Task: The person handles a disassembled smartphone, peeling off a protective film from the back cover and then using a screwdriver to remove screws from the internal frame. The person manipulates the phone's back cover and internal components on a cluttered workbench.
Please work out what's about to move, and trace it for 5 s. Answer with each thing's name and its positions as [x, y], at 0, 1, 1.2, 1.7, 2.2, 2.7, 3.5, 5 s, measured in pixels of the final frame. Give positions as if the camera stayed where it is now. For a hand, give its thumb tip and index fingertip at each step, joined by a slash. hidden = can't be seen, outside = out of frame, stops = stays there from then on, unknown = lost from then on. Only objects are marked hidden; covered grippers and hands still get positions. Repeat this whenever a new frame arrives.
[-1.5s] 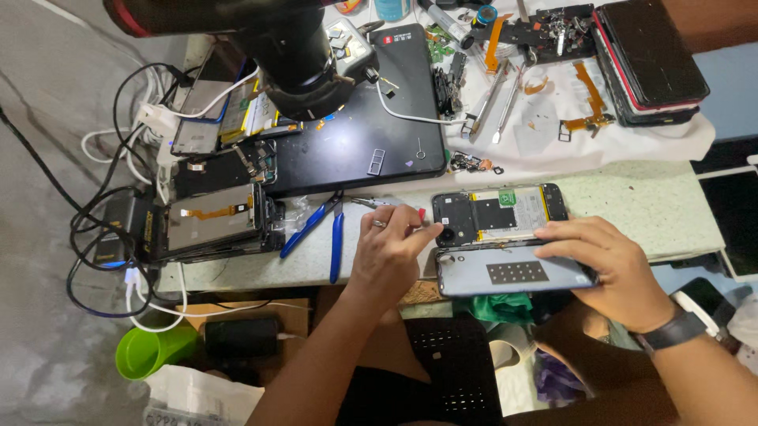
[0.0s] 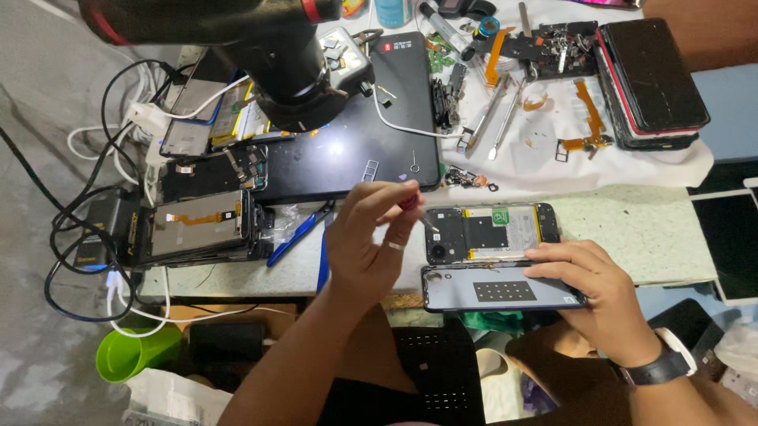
grey-blue phone back cover: [503, 289] [504, 291] [503, 289] [499, 291] [501, 291] [498, 291] [497, 290] [500, 273]
red-capped precision screwdriver: [422, 217] [471, 239] [478, 242] [488, 239] [480, 255] [488, 262] [476, 242] [471, 235]
left hand: [418, 211]/[415, 187] [456, 247]/[476, 226] [451, 254]/[478, 238] [467, 254]/[488, 235] [466, 256]/[482, 243] [489, 270]/[492, 255] [467, 253]/[477, 232] [467, 254]/[473, 231]
right hand: [555, 300]/[531, 269] [555, 299]/[528, 268] [557, 300]/[528, 267] [557, 302]/[526, 269] [550, 301]/[527, 269] [555, 303]/[526, 272] [550, 310]/[527, 273] [510, 290]/[505, 265]

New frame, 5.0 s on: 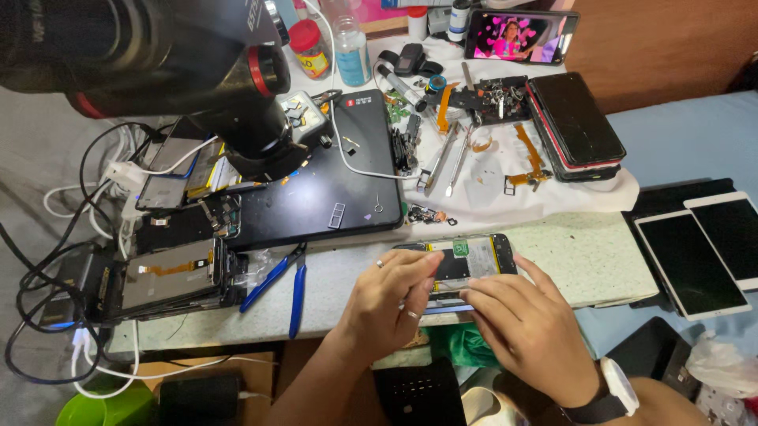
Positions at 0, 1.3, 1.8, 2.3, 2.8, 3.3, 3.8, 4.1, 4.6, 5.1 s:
grey-blue phone back cover: [464, 301] [461, 316] [461, 314] [462, 315] [463, 315] [460, 316] stops
red-capped precision screwdriver: [434, 265] [411, 262] [418, 266] [414, 264] [417, 267] [438, 276] [434, 274] [428, 266] [420, 263] [416, 263]
left hand: [432, 283]/[434, 261] [416, 260]/[392, 232] [427, 271]/[411, 242] [422, 269]/[407, 241] [426, 273]/[411, 245] [443, 283]/[433, 252] [433, 277]/[422, 248] [430, 273]/[413, 243] [426, 271]/[406, 240] [424, 270]/[415, 243]
right hand: [475, 316]/[468, 292] [484, 336]/[468, 311] [485, 333]/[471, 306] [486, 334]/[471, 307] [484, 334]/[469, 307] [480, 334]/[457, 301] [476, 329]/[455, 306] [478, 331]/[458, 304] [476, 329]/[458, 308] [477, 331]/[461, 313]

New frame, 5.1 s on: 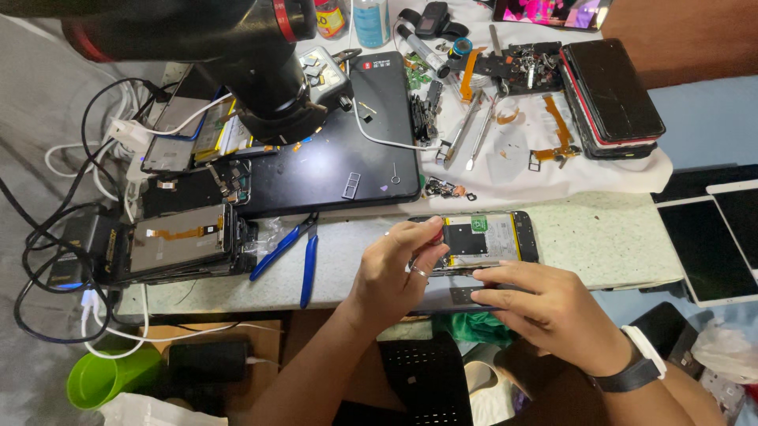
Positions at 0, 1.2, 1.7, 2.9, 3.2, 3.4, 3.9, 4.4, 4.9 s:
red-capped precision screwdriver: [435, 240] [436, 240] [437, 241] [430, 239] [437, 241] [435, 240] [414, 227] [417, 227] [409, 227]
left hand: [442, 248]/[436, 220] [445, 250]/[437, 223] [448, 252]/[438, 224] [450, 250]/[427, 220] [453, 252]/[438, 221] [451, 252]/[434, 220] [422, 218]/[393, 189] [423, 215]/[395, 193] [406, 213]/[385, 186]
right hand: [494, 314]/[479, 294] [491, 332]/[472, 301] stops

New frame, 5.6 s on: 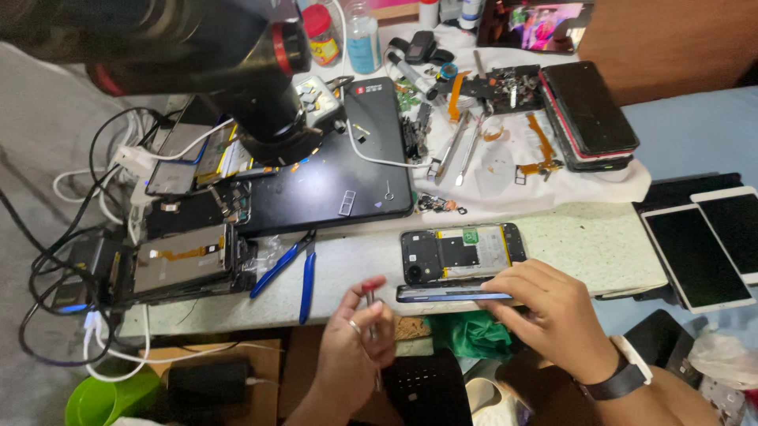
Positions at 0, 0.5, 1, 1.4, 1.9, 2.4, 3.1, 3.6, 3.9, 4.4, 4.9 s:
opened smartphone body with exposed battery: [463, 253] [463, 253] [465, 255] [471, 281] [469, 282] [467, 275] [437, 287] [420, 259] [415, 258] [421, 262] [422, 256]
grey-blue phone back cover: [467, 292] [461, 293] [456, 302] [429, 315] [427, 315] [421, 305] [403, 246] [407, 209] [412, 207] [425, 210] [425, 210]
red-capped precision screwdriver: [371, 303] [446, 320] [438, 334] [406, 317] [405, 310] [397, 297] [418, 220] [446, 200] [450, 202] [344, 245] [354, 238]
left hand: [379, 307]/[384, 281] [434, 324]/[449, 282] [439, 329]/[442, 301] [428, 318]/[414, 314] [427, 312]/[414, 312] [418, 303]/[405, 305] [396, 230]/[409, 220] [422, 193]/[425, 195] [430, 192]/[430, 198] [341, 231]/[354, 216] [330, 229]/[334, 221]
right hand: [491, 306]/[491, 289] [491, 316]/[482, 293] [477, 276]/[467, 223] [483, 276]/[487, 257] [516, 288]/[538, 277] [521, 308]/[548, 286] [428, 341]/[428, 328] [398, 301]/[391, 291] [392, 310]/[380, 298] [466, 293]/[464, 232] [462, 290]/[461, 226]

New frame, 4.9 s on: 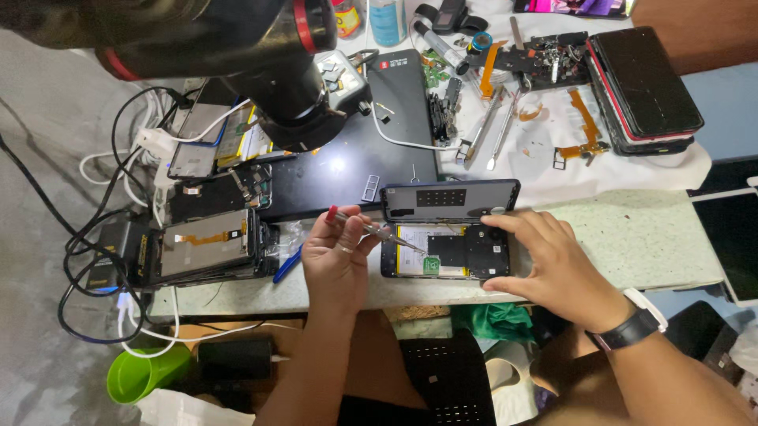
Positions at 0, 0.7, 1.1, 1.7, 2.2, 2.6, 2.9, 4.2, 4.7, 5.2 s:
red-capped precision screwdriver: [374, 231] [405, 222] [409, 227] [426, 238] [465, 236] [487, 236] [487, 243] [489, 240] [483, 235] [475, 242]
left hand: [350, 222]/[354, 212] [388, 216]/[385, 204] [392, 223]/[388, 213] [425, 241]/[399, 215] [460, 240]/[451, 220] [476, 252]/[484, 231] [475, 255]/[487, 234] [473, 254]/[491, 230] [478, 247]/[485, 224] [470, 248]/[468, 226]
right hand: [487, 287]/[488, 220] [505, 249]/[503, 208] [507, 238]/[506, 200] [493, 287]/[491, 242] [478, 287]/[475, 256] [477, 287]/[482, 253] [476, 286]/[486, 253] [474, 264]/[486, 255] [476, 268]/[479, 253] [486, 278]/[479, 258]

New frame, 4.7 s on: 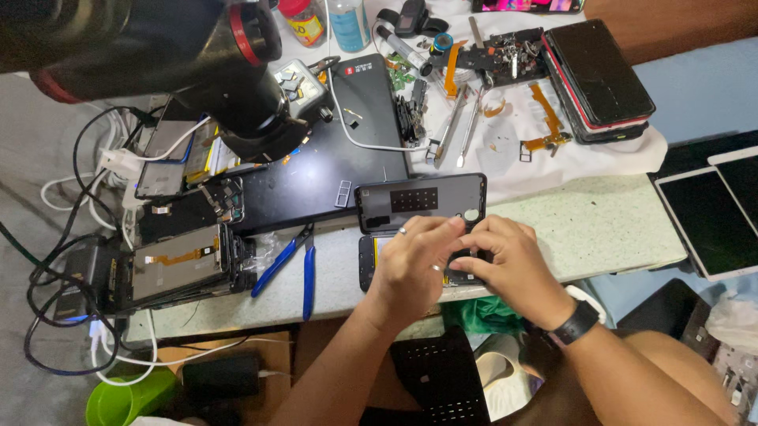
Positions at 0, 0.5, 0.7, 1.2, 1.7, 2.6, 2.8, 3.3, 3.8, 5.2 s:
red-capped precision screwdriver: [456, 231] [448, 238] [455, 239] [469, 237] [463, 228] [457, 241] [458, 238] [451, 231] [455, 236] [432, 229]
left hand: [452, 243]/[455, 219] [445, 245]/[439, 223] [448, 249]/[445, 230] [453, 253]/[465, 233] [458, 242]/[462, 224] [461, 246]/[454, 228] [455, 251]/[465, 230] [456, 247]/[455, 226] [456, 250]/[453, 228] [442, 238]/[414, 210]
right hand: [455, 264]/[457, 249] [465, 273]/[457, 254] [466, 273]/[456, 255] [466, 274]/[463, 254] [466, 273]/[463, 256] [465, 272]/[462, 253] [465, 272]/[463, 253] [505, 227]/[500, 244] [467, 266]/[471, 217] [458, 267]/[457, 236]

